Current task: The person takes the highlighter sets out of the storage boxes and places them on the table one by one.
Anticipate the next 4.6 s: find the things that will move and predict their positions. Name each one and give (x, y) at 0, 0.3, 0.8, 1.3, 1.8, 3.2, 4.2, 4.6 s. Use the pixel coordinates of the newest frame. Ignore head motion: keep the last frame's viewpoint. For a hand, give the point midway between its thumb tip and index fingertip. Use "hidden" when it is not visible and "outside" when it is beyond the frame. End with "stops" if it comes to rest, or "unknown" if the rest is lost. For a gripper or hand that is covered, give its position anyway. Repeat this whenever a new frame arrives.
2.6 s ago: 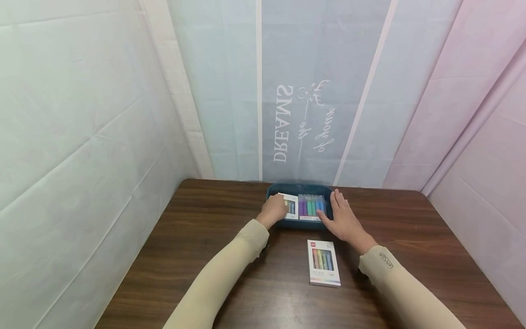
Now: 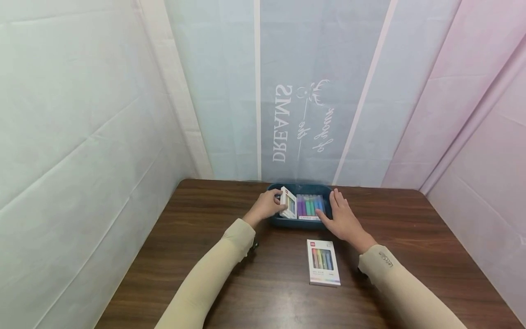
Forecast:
left hand: (289, 200) (289, 201) (289, 200) (289, 200) (290, 199) (284, 200) (281, 209) (279, 210)

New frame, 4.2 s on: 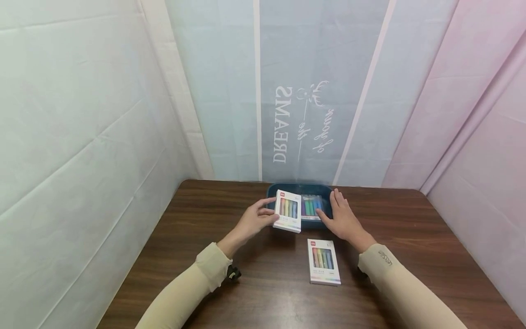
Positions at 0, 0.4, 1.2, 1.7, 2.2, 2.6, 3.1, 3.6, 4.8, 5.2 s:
white cardboard highlighter box: (288, 210) (286, 213) (287, 223) (288, 231) (287, 240) (288, 244) (288, 249) (289, 253) (287, 258) (288, 260)
left hand: (282, 209) (280, 210) (280, 222) (280, 233) (279, 240) (281, 244) (281, 249) (282, 253) (279, 261) (280, 261)

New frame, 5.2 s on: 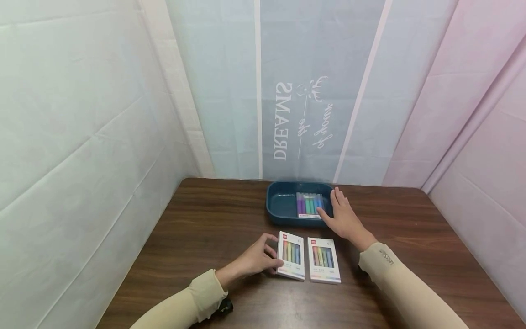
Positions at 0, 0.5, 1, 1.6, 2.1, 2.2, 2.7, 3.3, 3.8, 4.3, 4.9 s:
left hand: (283, 255) (284, 255) (289, 253) (288, 249) (291, 245) (292, 243) (293, 229) (300, 216) (302, 204) (303, 199) (303, 196)

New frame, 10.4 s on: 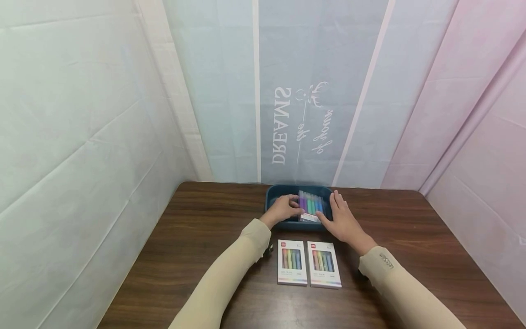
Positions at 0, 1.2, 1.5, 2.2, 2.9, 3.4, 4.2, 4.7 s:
clear plastic highlighter pack: (311, 207) (311, 207) (311, 206) (311, 204) (310, 200) (307, 194) (300, 191) (296, 191)
left hand: (306, 205) (306, 204) (307, 203) (306, 200) (305, 196) (300, 190) (293, 187) (288, 187)

